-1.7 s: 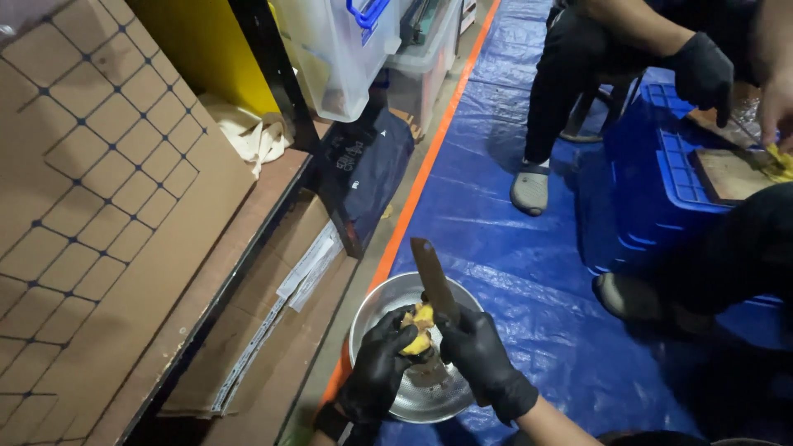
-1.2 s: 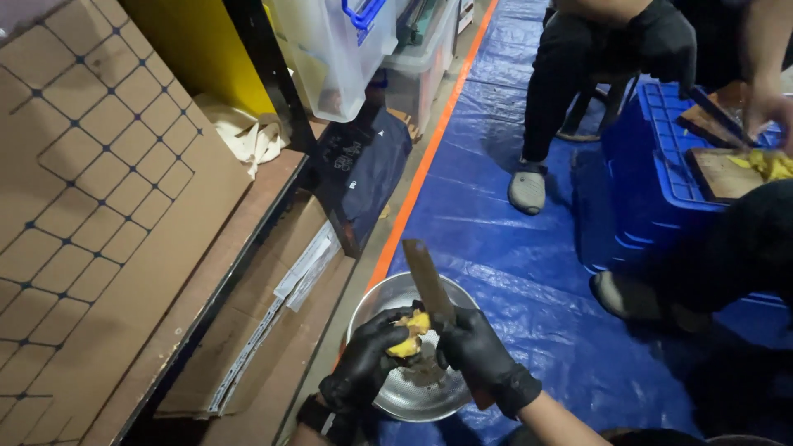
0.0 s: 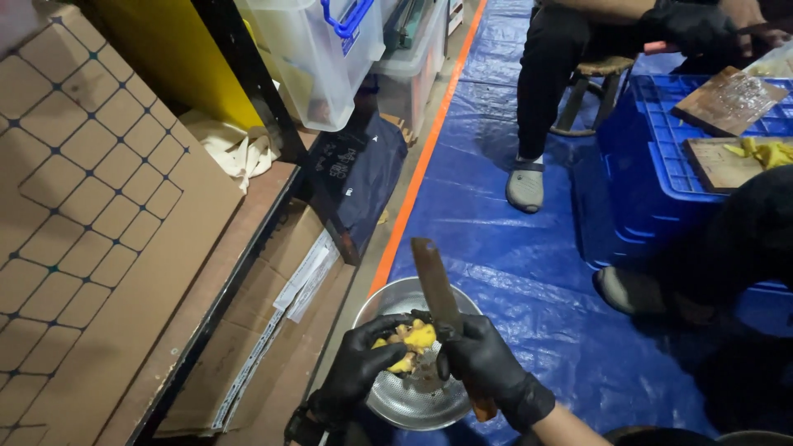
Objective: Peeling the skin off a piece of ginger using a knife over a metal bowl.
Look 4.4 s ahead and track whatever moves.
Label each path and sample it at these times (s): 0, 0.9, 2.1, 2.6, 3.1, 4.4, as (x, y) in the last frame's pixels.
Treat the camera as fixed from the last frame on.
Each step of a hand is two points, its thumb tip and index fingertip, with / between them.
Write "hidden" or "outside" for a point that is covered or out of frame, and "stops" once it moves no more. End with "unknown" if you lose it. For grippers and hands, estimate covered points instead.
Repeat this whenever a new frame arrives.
long-bladed knife with orange handle: (440, 297) (429, 304) (421, 295) (431, 293) (410, 313) (416, 307)
partly peeled yellow ginger piece: (409, 343) (404, 337) (399, 327) (408, 327) (406, 340) (409, 338)
left hand: (407, 346)/(415, 320) (420, 357)/(411, 318) (414, 330)/(417, 322) (420, 335)/(425, 327) (422, 350)/(425, 337) (421, 342)/(410, 319)
right hand: (445, 338)/(433, 346) (434, 321)/(424, 337) (425, 321)/(410, 305) (427, 321)/(416, 312) (422, 331)/(418, 295) (424, 325)/(411, 333)

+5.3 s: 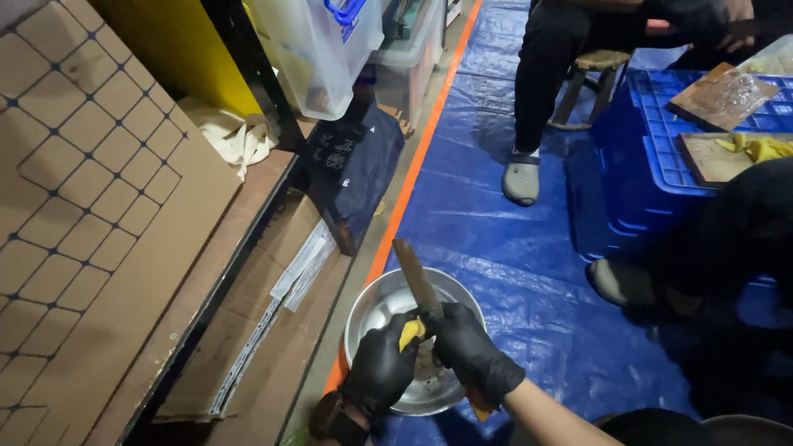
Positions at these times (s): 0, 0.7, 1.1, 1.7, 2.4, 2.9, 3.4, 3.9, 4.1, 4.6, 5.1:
long-bladed knife with orange handle: (421, 291) (419, 296) (430, 291) (428, 298) (403, 298) (418, 286) (441, 280) (436, 277) (425, 283) stops
partly peeled yellow ginger piece: (410, 332) (412, 335) (411, 329) (384, 319) (394, 327) (402, 322) (400, 314) (406, 318) (399, 322) (404, 325) (403, 329)
left hand: (419, 338)/(421, 311) (415, 342)/(418, 313) (412, 339)/(412, 316) (391, 324)/(393, 312) (410, 323)/(409, 303) (409, 323)/(409, 304) (404, 321)/(405, 300) (416, 326)/(413, 303) (410, 322)/(406, 310) (410, 320)/(420, 302) (408, 320)/(420, 312)
right hand: (422, 308)/(414, 328) (419, 312)/(418, 332) (430, 302)/(421, 323) (431, 315)/(431, 308) (414, 320)/(411, 283) (427, 308)/(416, 288) (452, 322)/(429, 300) (447, 318)/(423, 300) (432, 295)/(415, 300) (437, 294)/(425, 317) (432, 315)/(436, 327)

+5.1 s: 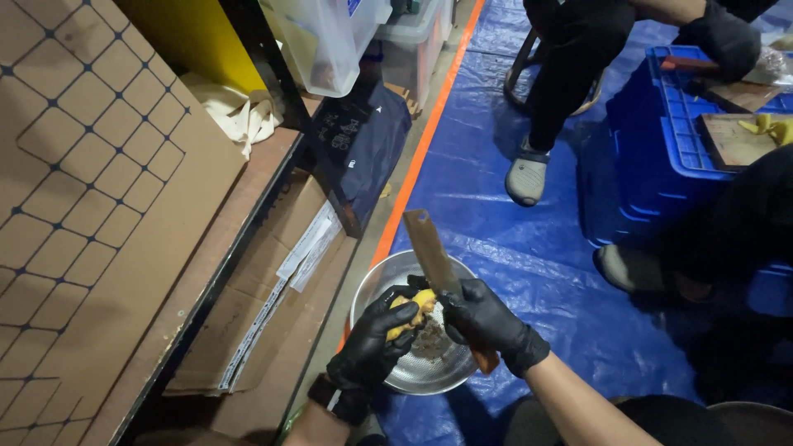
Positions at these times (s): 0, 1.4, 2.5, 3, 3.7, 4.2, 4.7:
long-bladed knife with orange handle: (437, 266) (436, 255) (417, 273) (413, 265) (419, 258) (417, 280) (435, 263)
left hand: (415, 302)/(427, 294) (421, 299)/(420, 292) (398, 290)/(416, 281) (411, 326)/(411, 295) (419, 290)/(429, 302) (431, 319)/(435, 311) (424, 314)/(413, 302)
right hand: (439, 297)/(442, 310) (443, 282)/(428, 283) (436, 296)/(418, 288) (428, 290)/(419, 272) (436, 285)/(432, 298) (436, 301)/(417, 280) (452, 297)/(433, 264)

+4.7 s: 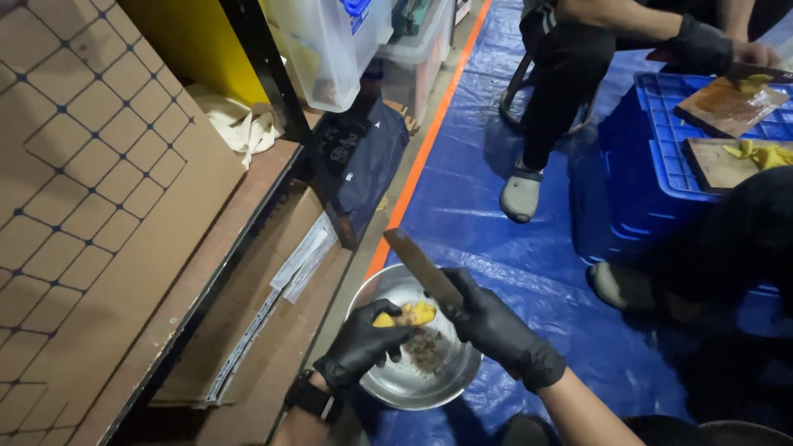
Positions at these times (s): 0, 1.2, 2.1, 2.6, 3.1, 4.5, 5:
long-bladed knife with orange handle: (431, 278) (406, 327) (419, 291) (422, 284) (400, 299) (412, 289) (416, 285)
partly peeled yellow ginger piece: (408, 316) (408, 342) (396, 321) (395, 311) (398, 317) (412, 321) (411, 317)
left hand: (419, 328)/(409, 316) (408, 350)/(416, 338) (405, 337)/(402, 325) (397, 315)/(403, 302) (411, 325)/(410, 313) (425, 320)/(424, 324) (422, 319)/(421, 310)
right hand: (447, 312)/(429, 279) (423, 346)/(419, 346) (433, 317)/(423, 288) (421, 307)/(416, 276) (414, 320)/(407, 292) (423, 313)/(417, 286) (427, 317)/(417, 304)

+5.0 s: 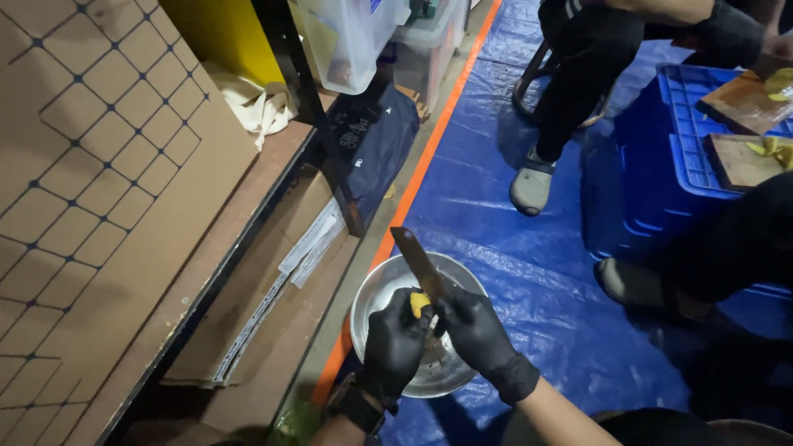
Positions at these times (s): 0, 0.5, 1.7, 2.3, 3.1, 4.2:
long-bladed knife with orange handle: (425, 273) (426, 270) (450, 260) (440, 263) (446, 260) (432, 278)
left hand: (431, 307)/(430, 297) (427, 310)/(427, 298) (413, 300)/(409, 279) (416, 300)/(418, 292) (429, 314)/(427, 290) (422, 293)/(423, 288)
right hand: (435, 304)/(425, 292) (432, 300)/(420, 282) (449, 292)/(446, 265) (447, 299)/(436, 273) (453, 293)/(453, 245) (440, 307)/(425, 272)

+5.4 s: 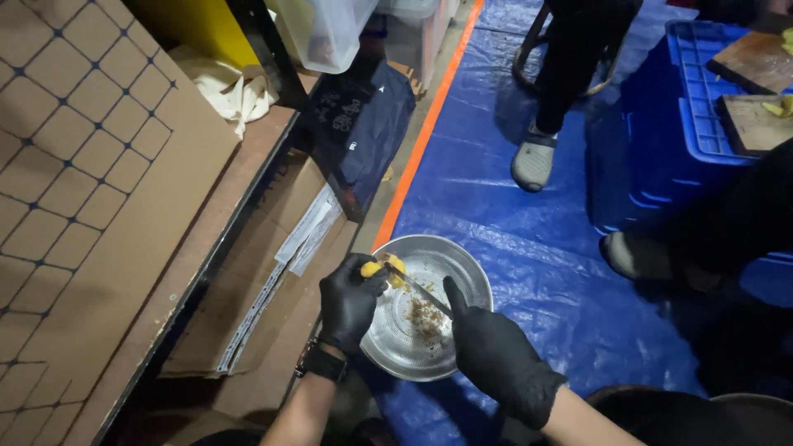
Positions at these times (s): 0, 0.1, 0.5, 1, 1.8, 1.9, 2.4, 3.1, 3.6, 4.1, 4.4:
long-bladed knife with orange handle: (428, 296) (427, 296) (423, 307) (417, 284) (414, 254) (418, 248) (411, 263) (407, 275) (404, 277) (418, 266) (424, 257)
partly peeled yellow ginger piece: (385, 269) (387, 271) (396, 286) (410, 291) (403, 282) (412, 283) (412, 293) (407, 298) (411, 308) (410, 301) (416, 301)
left hand: (384, 276)/(379, 271) (387, 275)/(385, 269) (399, 288)/(394, 282) (418, 297)/(413, 291) (407, 295)/(396, 286) (419, 305)/(412, 281) (425, 305)/(417, 268) (431, 306)/(414, 268) (435, 312)/(417, 282) (427, 316)/(409, 281) (434, 318)/(416, 283)
right hand: (479, 345)/(448, 280) (474, 342)/(449, 281) (456, 337)/(417, 290) (425, 321)/(422, 282) (426, 285)/(411, 269) (429, 282)/(414, 283) (428, 291)/(411, 265) (425, 302)/(411, 259) (430, 304)/(417, 270) (424, 294)/(421, 315) (430, 294)/(427, 304)

